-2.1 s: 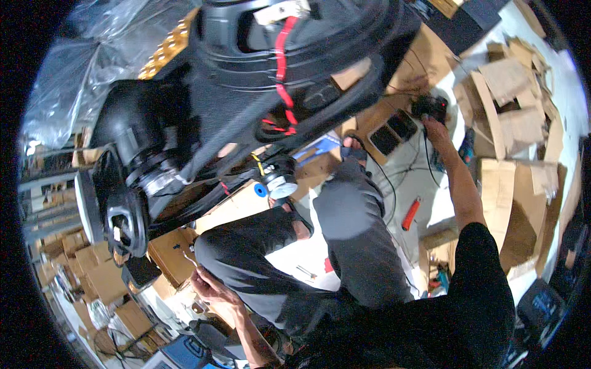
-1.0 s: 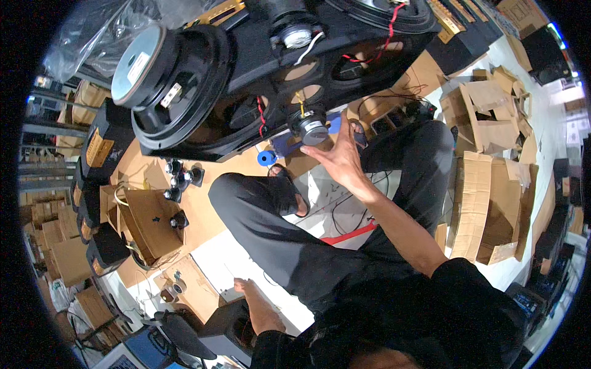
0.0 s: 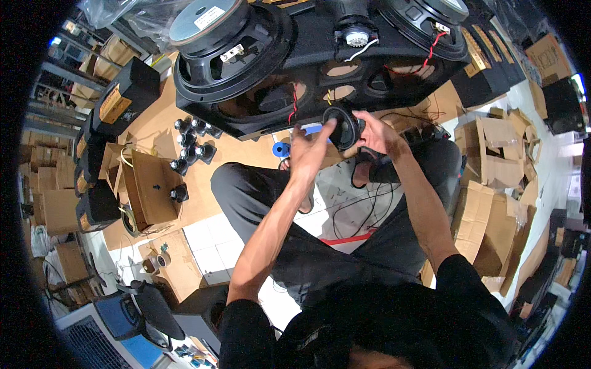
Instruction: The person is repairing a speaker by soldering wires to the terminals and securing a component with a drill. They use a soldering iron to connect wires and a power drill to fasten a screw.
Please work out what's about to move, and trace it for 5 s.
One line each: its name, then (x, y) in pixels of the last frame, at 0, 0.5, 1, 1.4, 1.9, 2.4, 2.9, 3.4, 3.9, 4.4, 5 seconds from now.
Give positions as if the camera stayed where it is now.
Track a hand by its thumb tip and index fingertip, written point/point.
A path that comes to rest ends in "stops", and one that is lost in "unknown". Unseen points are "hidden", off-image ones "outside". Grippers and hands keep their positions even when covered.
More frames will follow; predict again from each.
small round black speaker driver: (341, 127) (339, 124) (338, 118) (340, 117) (340, 107) (341, 100) (336, 103) stops
left hand: (329, 125)/(311, 122) (358, 124)/(322, 118) (359, 129)/(315, 110) (362, 129)/(319, 109) (359, 110)/(316, 96) (348, 112)/(313, 94) (320, 121)/(299, 89) (314, 114)/(298, 98) (314, 109)/(298, 96) (317, 112)/(299, 100) (322, 112)/(301, 99)
right hand: (355, 113)/(349, 119) (360, 117)/(350, 120) (339, 102)/(339, 100) (346, 102)/(349, 105) (371, 123)/(356, 124) (372, 101)/(353, 103) (364, 108)/(354, 103) (341, 121)/(354, 107) (351, 120)/(348, 108) (353, 122)/(347, 111) (355, 123)/(348, 111)

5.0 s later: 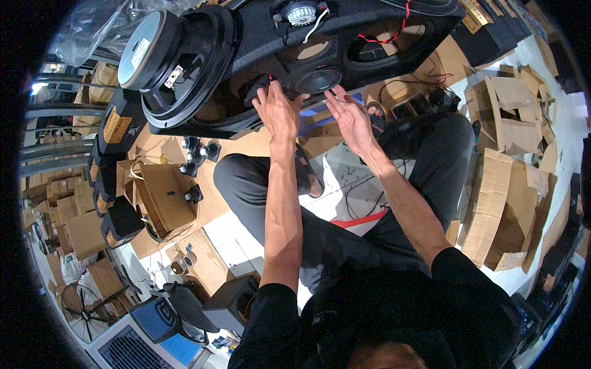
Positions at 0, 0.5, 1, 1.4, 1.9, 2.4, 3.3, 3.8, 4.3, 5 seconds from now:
left hand: (307, 96)/(281, 88) (304, 96)/(280, 91) (301, 96)/(277, 87) (308, 101)/(278, 85) (307, 99)/(294, 90) (306, 94)/(302, 89) (311, 100)/(314, 88) stops
right hand: (344, 103)/(335, 90) (341, 96)/(331, 87) (340, 85)/(340, 83) (341, 86)/(339, 85) (344, 87)/(342, 83) (345, 87)/(342, 83) (329, 72)/(335, 69) (330, 72)/(337, 69) (335, 71)/(338, 68) (335, 69)/(336, 57)

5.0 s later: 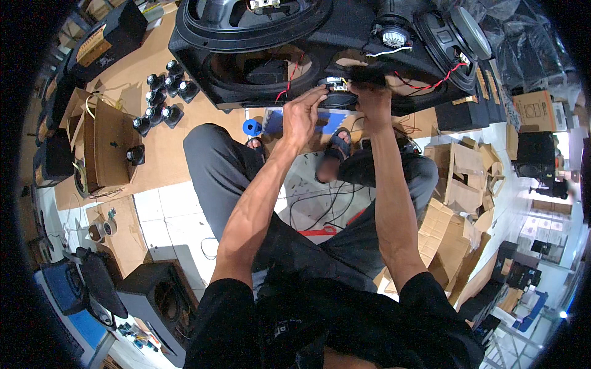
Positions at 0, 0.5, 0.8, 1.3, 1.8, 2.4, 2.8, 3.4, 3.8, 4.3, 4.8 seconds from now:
small round black speaker driver: (338, 94) (336, 94) (334, 94) (336, 94) (328, 89) (324, 88) (319, 86) (321, 87) (320, 87) (288, 72) (296, 74)
left hand: (318, 99)/(325, 91) (318, 100)/(325, 91) (319, 99)/(324, 91) (318, 84)/(313, 81) (317, 101)/(294, 73) (302, 96)/(288, 77) (303, 94)/(285, 74) (305, 95)/(287, 75) (304, 97)/(284, 74) (286, 88)/(257, 68) (295, 91)/(266, 76)
right hand: (349, 86)/(353, 77) (343, 83)/(350, 83) (344, 83)/(351, 85) (339, 109)/(331, 115) (353, 96)/(325, 95) (361, 97)/(320, 94) (339, 108)/(366, 99) (333, 95)/(361, 82) (332, 94)/(359, 82) (334, 110)/(364, 101) (358, 214)/(358, 218)

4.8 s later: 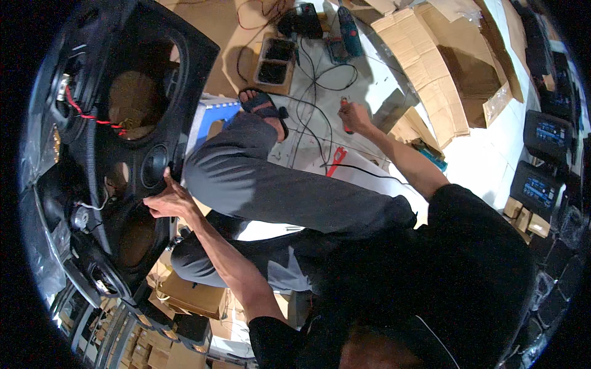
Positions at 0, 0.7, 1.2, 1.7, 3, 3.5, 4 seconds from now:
small round black speaker driver: (155, 166) (157, 180) (157, 173) (158, 167) (163, 174) (162, 173) hidden
teal and black cordless drill: (348, 34) (348, 34) (348, 28) (365, 101) (359, 93) stops
right hand: (340, 115)/(345, 116) (332, 64)/(341, 61) (344, 36)/(360, 30) (361, 104)/(365, 101) (268, 80)/(274, 79) (286, 93)/(291, 91) (319, 118)/(322, 115)

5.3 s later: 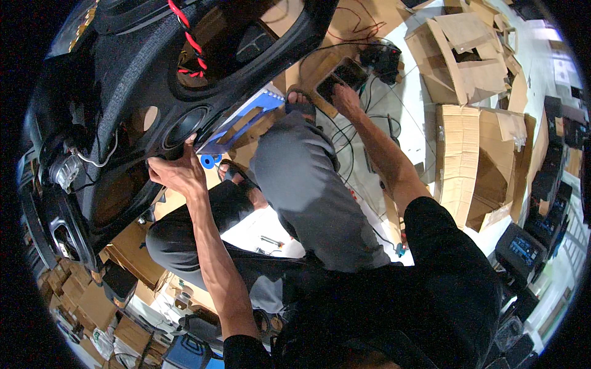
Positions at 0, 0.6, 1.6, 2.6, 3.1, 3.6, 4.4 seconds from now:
small round black speaker driver: (185, 127) (186, 126) (185, 121) (184, 121) (186, 115) (192, 113) (195, 107)
teal and black cordless drill: (373, 159) (373, 159) (373, 159) (373, 159) (373, 159) (395, 159) (334, 189)
small black screw: hidden (338, 88) (387, 113) (387, 115) (388, 110) (392, 105) (279, 102)
left hand: (190, 138)/(161, 146) (192, 136)/(161, 144) (193, 132)/(161, 144) (192, 132)/(159, 143) (194, 127)/(159, 138) (195, 131)/(159, 142) (196, 126)/(157, 134)
right hand: (335, 98)/(337, 94) (338, 89)/(339, 88) (386, 107)/(384, 107) (389, 108)/(386, 110) (409, 155)/(410, 146) (384, 168)/(388, 161) (339, 192)/(334, 169)

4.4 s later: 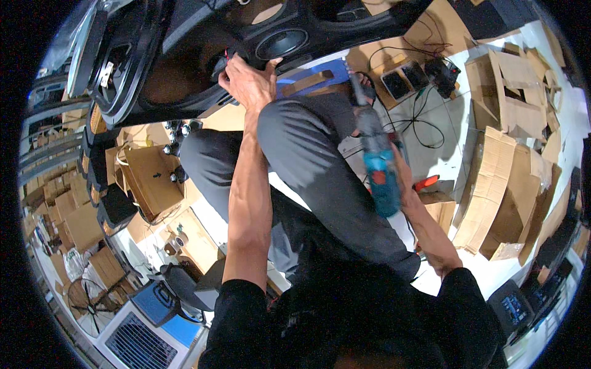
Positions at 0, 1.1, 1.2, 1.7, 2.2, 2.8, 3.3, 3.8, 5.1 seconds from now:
small round black speaker driver: (282, 44) (278, 51) (278, 51) (279, 51) (280, 52) (277, 51) (270, 52) (266, 53) (245, 62)
teal and black cordless drill: (379, 164) (345, 124) (346, 124) (344, 122) (342, 119) (346, 117) (437, 135) (433, 112) (438, 102)
small black screw: (351, 73) (306, 53) (305, 53) (306, 54) (306, 53) (303, 49) hidden hidden hidden
left hand: (275, 62)/(237, 54) (276, 63)/(242, 63) (276, 64)/(242, 64) (276, 64)/(243, 64) (277, 63)/(242, 63) (275, 63)/(241, 64) (272, 64)/(242, 61) (273, 66)/(240, 61) (349, 87)/(350, 88)
right hand: (382, 170)/(384, 146) (360, 140)/(355, 116) (360, 139)/(356, 116) (359, 139)/(355, 116) (356, 138)/(354, 115) (359, 129)/(353, 108) (403, 163)/(419, 139) (410, 132)/(410, 126) (405, 127)/(407, 128)

